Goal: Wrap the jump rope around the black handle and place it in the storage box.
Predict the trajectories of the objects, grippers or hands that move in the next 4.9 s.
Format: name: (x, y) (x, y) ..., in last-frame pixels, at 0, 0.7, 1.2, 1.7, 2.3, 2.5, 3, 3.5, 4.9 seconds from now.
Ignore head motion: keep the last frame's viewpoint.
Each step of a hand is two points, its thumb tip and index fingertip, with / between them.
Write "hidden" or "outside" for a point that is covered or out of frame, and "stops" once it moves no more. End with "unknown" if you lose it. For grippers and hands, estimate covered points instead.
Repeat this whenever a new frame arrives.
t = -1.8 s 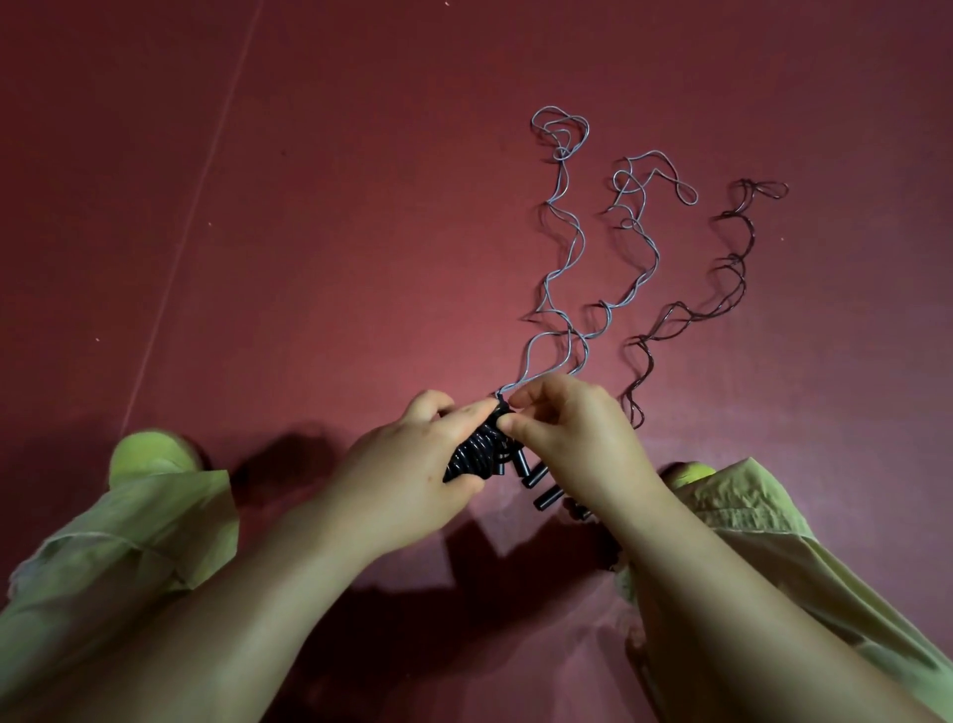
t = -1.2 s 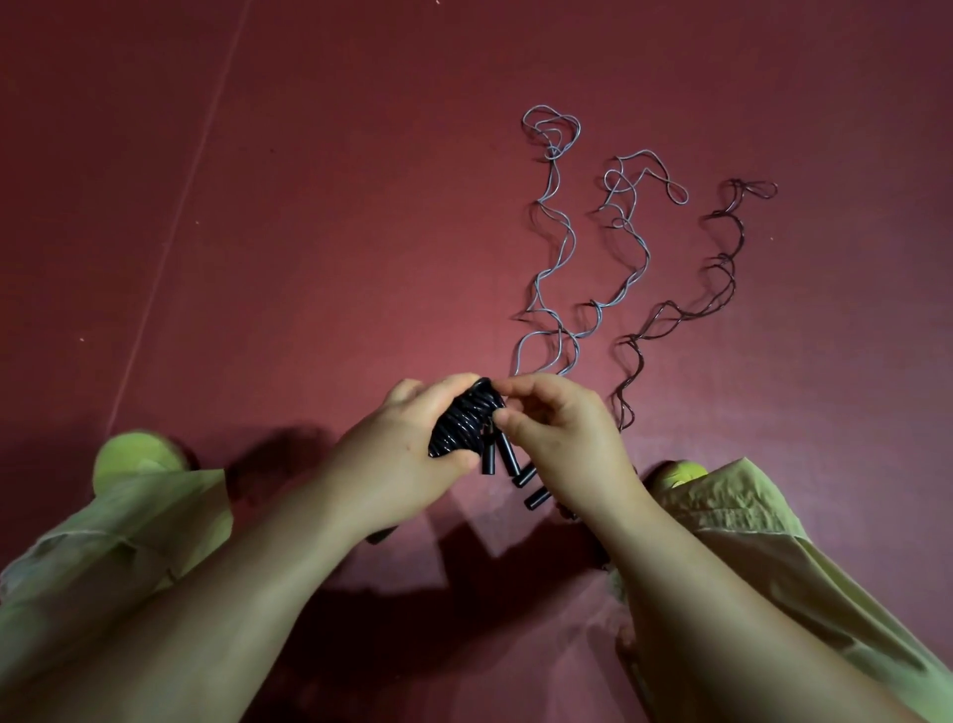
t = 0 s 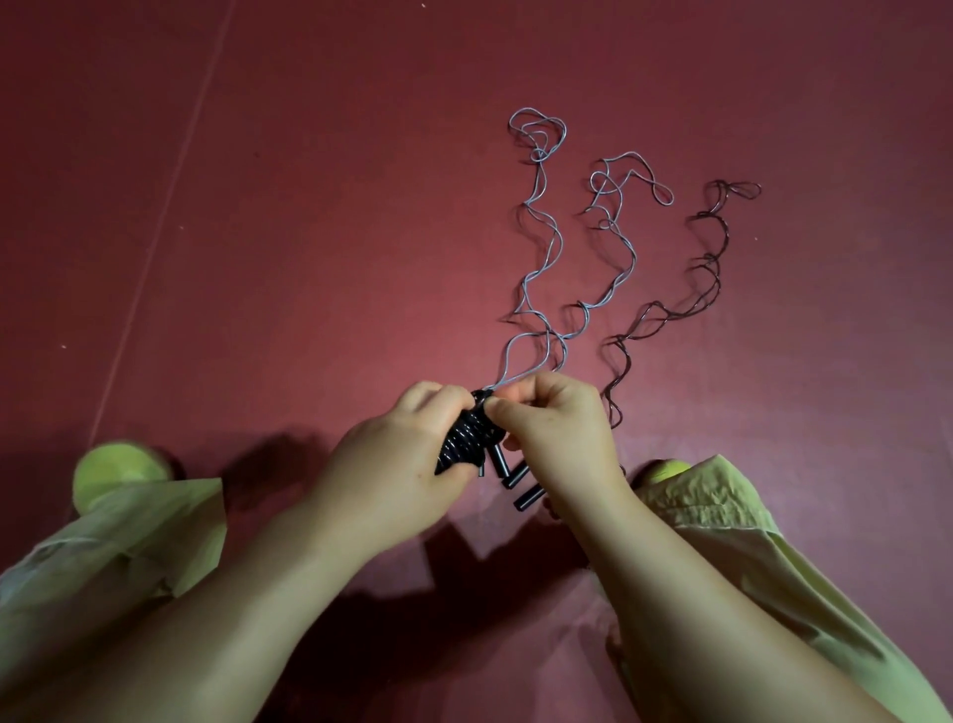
black jump rope: (468, 437) (461, 434) (469, 417) (686, 412) outside outside (800, 703) outside hidden
gray jump rope with black handles: (538, 271) (538, 271) (538, 271) (538, 271) (538, 271) (538, 271) (538, 271) (538, 271) (467, 411)
left hand: (478, 464)/(479, 409) (474, 467)/(469, 403) (490, 443)/(472, 387) (655, 441)/(638, 378) outside (942, 714)/(895, 645) (837, 674)/(796, 632) (857, 454)/(832, 423) (444, 430)/(433, 423)
right hand: (488, 401)/(497, 410) (480, 410)/(488, 404) (487, 374)/(496, 376) (656, 329)/(669, 338) outside (902, 696)/(891, 703) (820, 682)/(816, 681) (867, 486)/(854, 470) (446, 400)/(451, 407)

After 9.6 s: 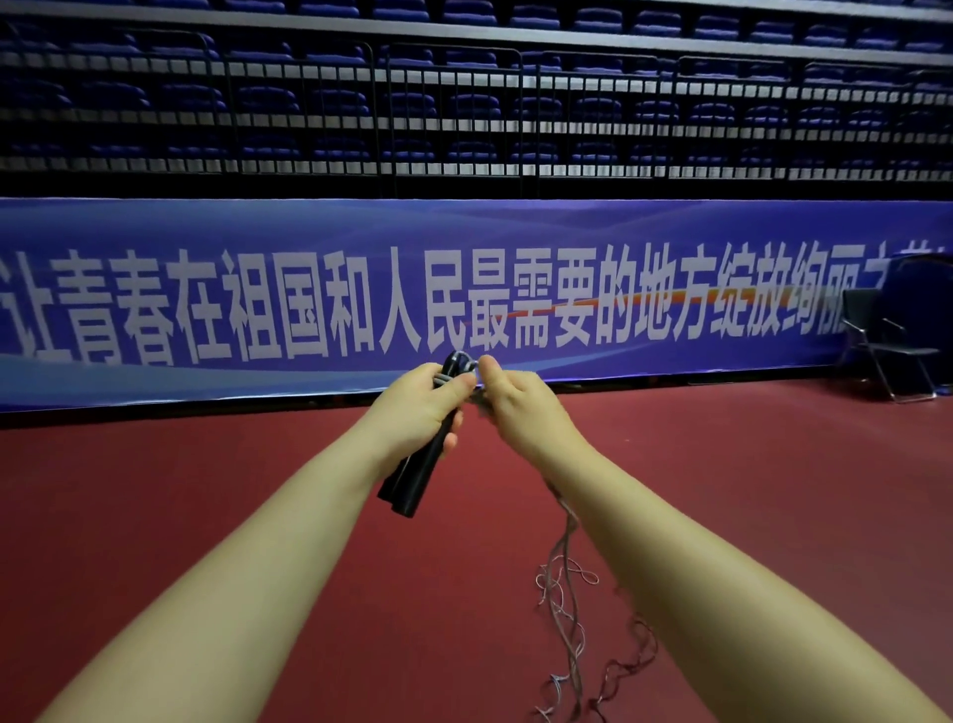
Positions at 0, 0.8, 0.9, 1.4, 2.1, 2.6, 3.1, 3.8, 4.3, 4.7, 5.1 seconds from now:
gray jump rope with black handles: (445, 405) (458, 446) (460, 441) (453, 419) (455, 416) (446, 430) (437, 423) (473, 468) (457, 561) (471, 598) (475, 640)
left hand: (475, 369)/(469, 389) (478, 457)/(473, 450) (475, 452)/(471, 451) (479, 434)/(465, 409) (460, 447)/(459, 464) (420, 456)/(409, 431) (420, 428)/(464, 459) (458, 486)/(439, 467) (473, 593)/(463, 593) (454, 581)/(472, 643) (460, 636)/(475, 681)
right hand: (481, 352)/(485, 408) (454, 401)/(481, 413) (457, 418)/(471, 430) (469, 406)/(468, 433) (480, 390)/(474, 423) (457, 394)/(456, 438) (452, 369)/(445, 412) (476, 424)/(468, 479) (469, 517)/(461, 543) (478, 565)/(471, 598) (486, 614)/(492, 658)

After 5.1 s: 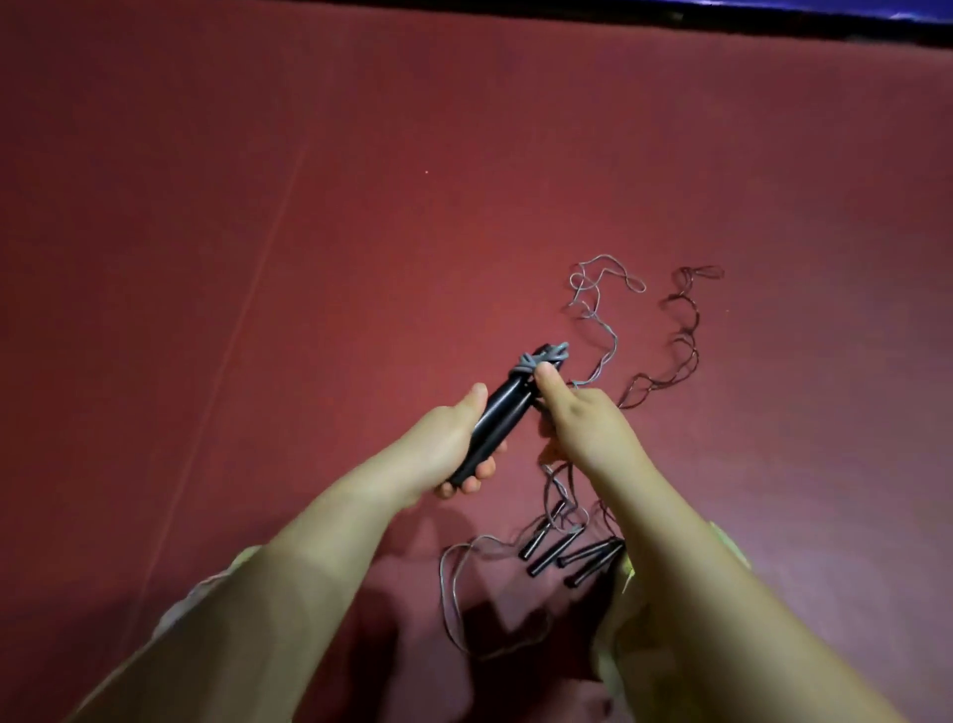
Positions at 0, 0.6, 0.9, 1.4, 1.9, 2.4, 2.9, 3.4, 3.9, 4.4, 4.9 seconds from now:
gray jump rope with black handles: (512, 397) (520, 381) (519, 393) (504, 437) (517, 383) (497, 392) (494, 391) (482, 384) (483, 383) (488, 391) (499, 375)
left hand: (486, 385)/(504, 451) (507, 388)/(476, 405) (509, 392)/(470, 417) (484, 438)/(450, 444) (477, 402)/(468, 430) (484, 409)/(447, 409) (493, 395)/(505, 436) (461, 370)/(489, 430) (462, 375)/(477, 428) (481, 399)/(455, 405) (452, 375)/(514, 447)
right hand: (539, 361)/(539, 428) (531, 354)/(516, 408) (528, 365)/(528, 424) (518, 427)/(529, 429) (561, 331)/(516, 374) (511, 367)/(499, 404) (519, 375)/(525, 383) (503, 353)/(490, 412) (507, 352)/(485, 410) (497, 357)/(486, 408) (517, 346)/(503, 376)

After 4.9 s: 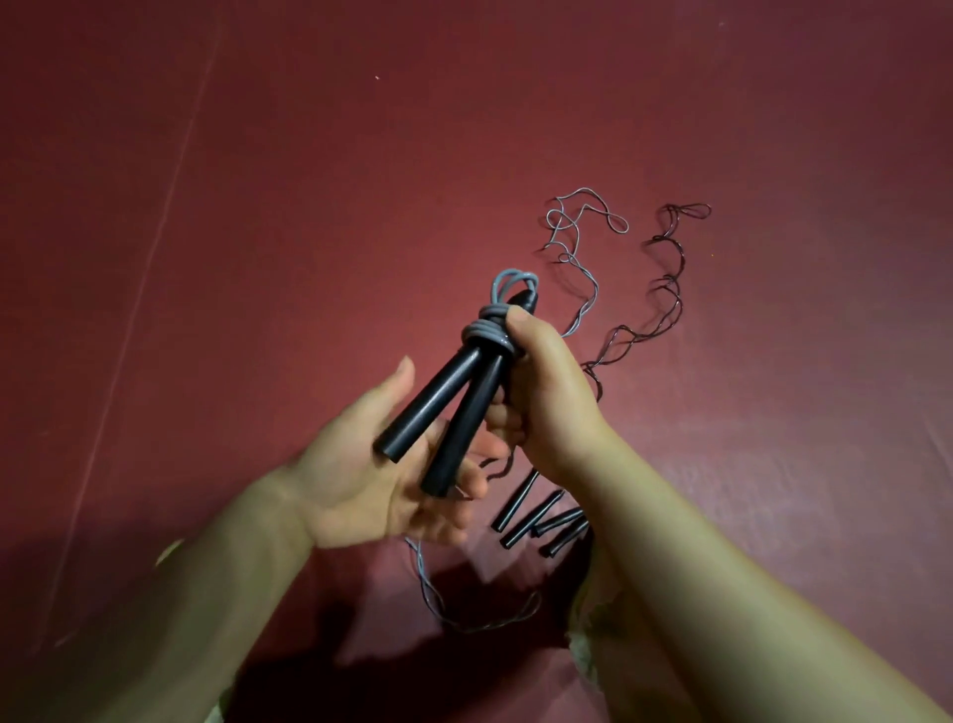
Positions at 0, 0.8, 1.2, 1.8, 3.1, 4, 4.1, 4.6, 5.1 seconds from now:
gray jump rope with black handles: (479, 358) (461, 359) (459, 375) (458, 364) (458, 363) (455, 377) (456, 378) (461, 373) (439, 357)
left hand: (414, 360)/(503, 462) (429, 374)/(401, 426) (446, 420)/(398, 423) (418, 357)/(463, 453) (421, 357)/(453, 446) (448, 413)/(401, 416) (457, 416)/(401, 420) (416, 369)/(475, 461) (408, 347)/(430, 426)
right hand: (506, 318)/(485, 357) (481, 329)/(465, 416) (462, 340)/(473, 404) (472, 322)/(473, 389) (468, 338)/(447, 401) (452, 357)/(470, 389) (453, 355)/(469, 390) (466, 368)/(464, 388) (456, 348)/(462, 424)

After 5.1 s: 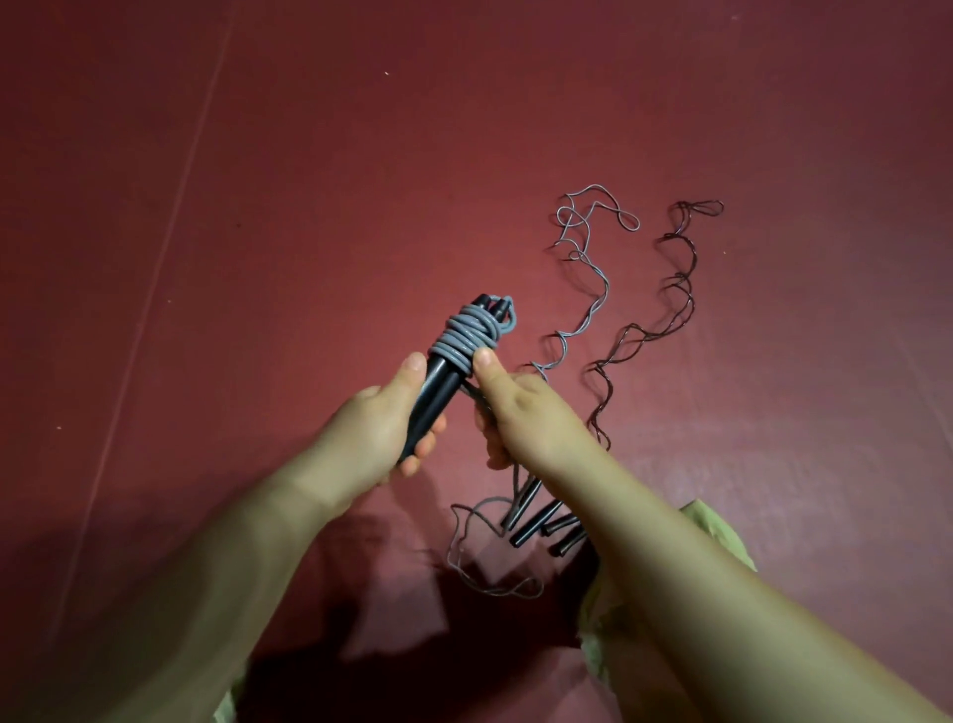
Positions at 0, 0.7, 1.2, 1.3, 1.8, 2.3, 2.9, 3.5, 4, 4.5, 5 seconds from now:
gray jump rope with black handles: (456, 355) (489, 356) (473, 360) (470, 356) (476, 354) (485, 355) (482, 350) (473, 354) (492, 362) stops
left hand: (425, 344)/(446, 424) (436, 350)/(507, 447) (426, 350)/(460, 432) (429, 348)/(451, 430) (430, 363)/(448, 424) (453, 381)/(423, 425) (441, 354)/(505, 434) (430, 360)/(426, 439) (450, 379)/(445, 439) (456, 382)/(451, 442) (477, 398)/(439, 409)
right hand: (473, 345)/(479, 422) (498, 342)/(493, 375) (489, 341)/(479, 418) (490, 339)/(469, 420) (460, 347)/(452, 411) (474, 343)/(464, 408) (490, 345)/(467, 392) (454, 345)/(451, 421) (463, 353)/(464, 431) (471, 352)/(471, 429) (481, 352)/(485, 409)

